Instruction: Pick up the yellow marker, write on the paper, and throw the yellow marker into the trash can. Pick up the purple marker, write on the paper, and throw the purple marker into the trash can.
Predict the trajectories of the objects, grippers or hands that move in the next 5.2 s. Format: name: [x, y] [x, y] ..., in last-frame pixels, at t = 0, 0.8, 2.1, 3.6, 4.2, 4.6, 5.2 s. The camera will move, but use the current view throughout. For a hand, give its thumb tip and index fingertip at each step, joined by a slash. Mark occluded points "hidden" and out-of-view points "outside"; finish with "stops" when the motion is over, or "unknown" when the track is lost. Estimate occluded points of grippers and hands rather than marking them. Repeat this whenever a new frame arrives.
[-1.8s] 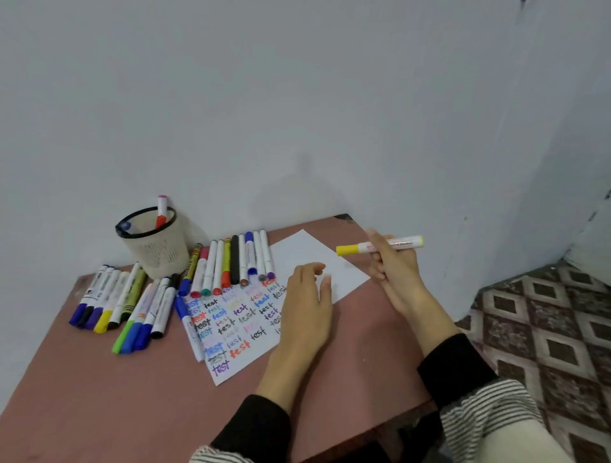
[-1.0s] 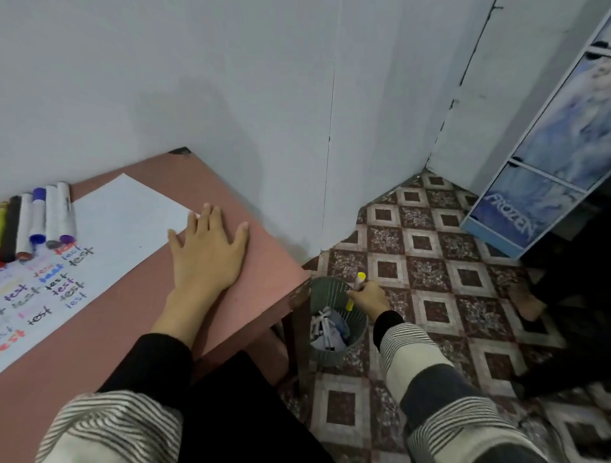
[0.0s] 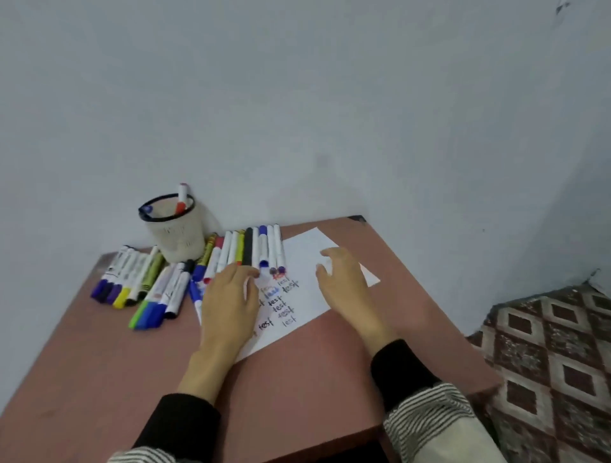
purple-capped white marker: [122, 278] [119, 270] [279, 254] [309, 227] [302, 236] [299, 235] [284, 219]
yellow-capped white marker: [130, 281] [123, 285] [277, 264] [304, 235] [290, 239] stops
blue-capped white marker: [108, 273] [113, 259] [282, 251] hidden [307, 234] stops
black-capped white marker: [115, 276] [118, 264] [281, 254] [286, 248] stops
left hand: [250, 279]/[257, 272] [136, 278]/[106, 263] [283, 271]/[274, 264] [239, 256]/[231, 244] [242, 259]/[237, 253] [243, 258]/[239, 253] [239, 249]/[238, 232]
right hand: [320, 263]/[322, 249] [271, 268]/[285, 249] [303, 238]/[299, 249] [324, 247]/[328, 238] [313, 246]/[327, 245] [302, 244]/[317, 243] [308, 231]/[308, 235]

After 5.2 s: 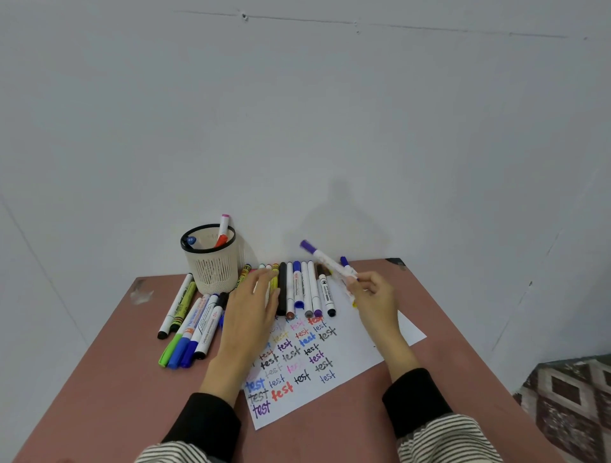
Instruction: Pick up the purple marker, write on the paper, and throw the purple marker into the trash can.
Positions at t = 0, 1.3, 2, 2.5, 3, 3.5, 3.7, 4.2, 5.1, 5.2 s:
purple-capped white marker: [330, 263] [349, 287] [352, 317] [355, 312] [355, 314] [352, 316] [355, 311] [372, 303] [338, 302] [338, 301]
left hand: [276, 288]/[276, 270] [298, 295]/[297, 309] [278, 293]/[284, 303] [280, 294]/[284, 305] [281, 295]/[284, 305] [282, 296]/[285, 305] [283, 296]/[285, 306] [293, 299]/[294, 287] [309, 311]/[309, 302] [306, 308]/[310, 302]
right hand: [349, 276]/[349, 279] [350, 276]/[339, 276] [321, 314]/[337, 336] [327, 313]/[342, 334] [329, 312]/[343, 334] [332, 312]/[347, 333] [331, 310]/[347, 330] [348, 281]/[352, 306] [331, 293]/[329, 298] [330, 293]/[328, 297]

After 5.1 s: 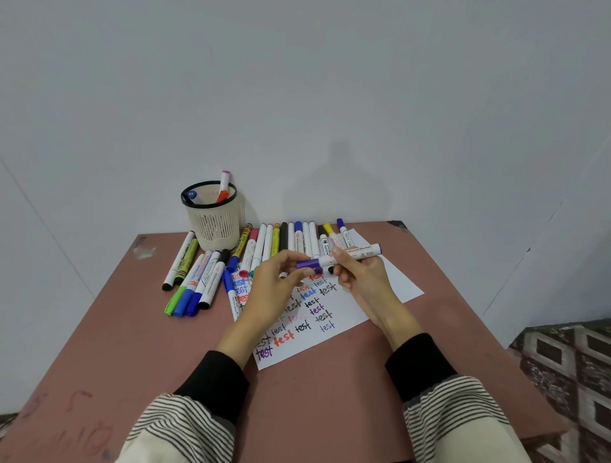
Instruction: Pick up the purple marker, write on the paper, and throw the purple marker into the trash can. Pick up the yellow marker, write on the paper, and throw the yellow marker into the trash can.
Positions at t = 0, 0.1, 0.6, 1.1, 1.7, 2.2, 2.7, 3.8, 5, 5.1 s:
purple-capped white marker: [339, 258] [340, 257] [351, 254] [559, 302] [534, 437] hidden hidden hidden hidden hidden
yellow-capped white marker: [335, 240] [335, 240] [335, 240] [335, 240] [335, 240] [335, 240] [335, 240] [335, 240] [336, 230] [326, 227]
white paper sheet with test writing: [320, 297] [320, 297] [320, 297] [320, 297] [320, 297] [320, 297] [330, 264] [319, 292] stops
left hand: [310, 266]/[310, 258] [308, 263]/[312, 258] [315, 261]/[317, 255] [475, 298]/[477, 289] [491, 315]/[474, 306] [482, 304]/[476, 308] [300, 241]/[300, 244] [268, 262]/[260, 247] [273, 260]/[276, 251] [273, 255]/[273, 239]
right hand: [332, 249]/[331, 254] [331, 249]/[330, 253] [348, 241]/[345, 254] [555, 288]/[547, 303] [531, 425]/[530, 434] [544, 339]/[538, 329] [397, 248]/[390, 238] [322, 273]/[354, 250] [341, 235]/[348, 233] [337, 235]/[337, 232]

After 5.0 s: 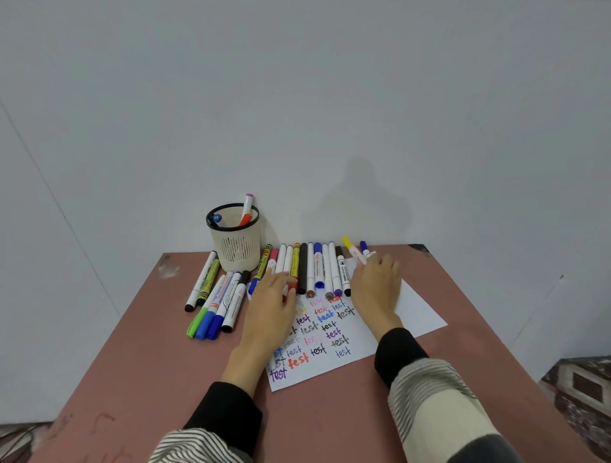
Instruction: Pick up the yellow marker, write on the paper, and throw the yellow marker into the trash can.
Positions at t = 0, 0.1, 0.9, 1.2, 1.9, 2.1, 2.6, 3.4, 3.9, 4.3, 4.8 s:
yellow-capped white marker: [356, 253] [347, 251] [327, 296] [330, 303] [359, 272] [361, 266] [367, 296] [363, 300] [366, 294] [368, 292] [371, 289]
left hand: [293, 284]/[296, 274] [294, 280]/[294, 263] [301, 294]/[309, 280] [303, 296]/[313, 281] [290, 276]/[290, 265] [292, 276]/[288, 267] [294, 278]/[285, 276] [299, 280]/[290, 279] stops
right hand: [362, 259]/[369, 257] [358, 260]/[358, 256] [328, 298]/[322, 285] [318, 300]/[318, 288] [362, 276]/[353, 273] [358, 280]/[356, 264] [339, 286]/[341, 301] [335, 298]/[352, 317] [344, 298]/[357, 312] [346, 297]/[360, 312] [348, 296]/[360, 310]

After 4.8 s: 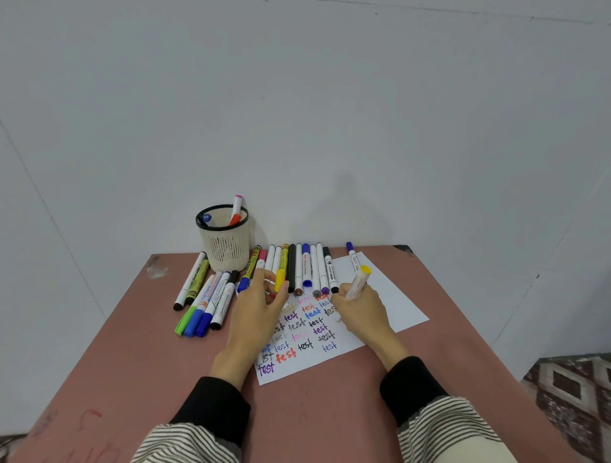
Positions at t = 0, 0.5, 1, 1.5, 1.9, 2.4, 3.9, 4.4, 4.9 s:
yellow-capped white marker: [356, 286] [365, 287] [365, 286] [358, 279] [340, 287] [340, 286] [588, 407] outside hidden
left hand: [287, 279]/[279, 276] [288, 280]/[280, 277] [291, 283]/[283, 280] [303, 293]/[303, 287] [311, 296]/[313, 287] [310, 291]/[316, 297] [502, 352]/[478, 321] [503, 351]/[481, 322] [444, 311]/[443, 308]
right hand: [335, 293]/[345, 306] [338, 284]/[352, 305] [343, 287]/[351, 303] [346, 266]/[341, 277] [335, 270]/[342, 289] [331, 271]/[342, 288] [574, 402]/[576, 409] [543, 460]/outside [535, 334]/[524, 348]

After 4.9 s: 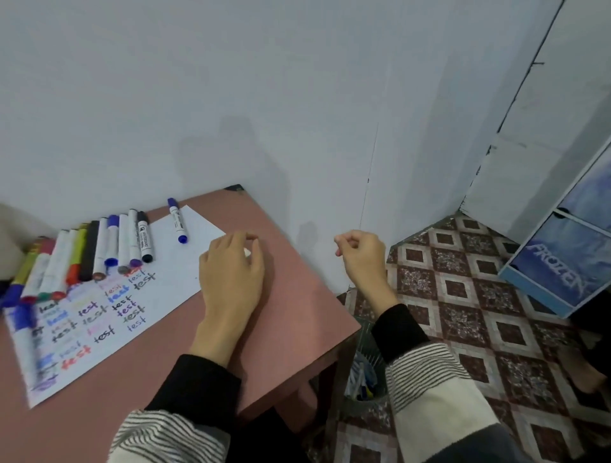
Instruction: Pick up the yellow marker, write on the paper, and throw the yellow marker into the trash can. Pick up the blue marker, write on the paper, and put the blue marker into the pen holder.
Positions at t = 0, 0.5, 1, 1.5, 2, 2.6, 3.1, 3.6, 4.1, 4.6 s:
blue-capped white marker: [178, 221] [178, 221] [178, 221] [101, 255] [119, 260] [154, 235] [170, 245] [165, 248] stops
left hand: [250, 242]/[254, 239] [61, 280]/[62, 267] [49, 288]/[45, 270] [49, 277]/[51, 260] [84, 282]/[82, 299] [60, 275]/[68, 289] [51, 275]/[63, 283] [55, 277]/[64, 286] [56, 276]/[65, 285] [59, 276]/[67, 281]
right hand: [339, 234]/[334, 249] [203, 245]/[184, 229] [176, 232]/[194, 224] [108, 241]/[105, 247] [100, 250]/[109, 272] [128, 226]/[116, 243] [114, 254]/[138, 274] [133, 267]/[144, 275] stops

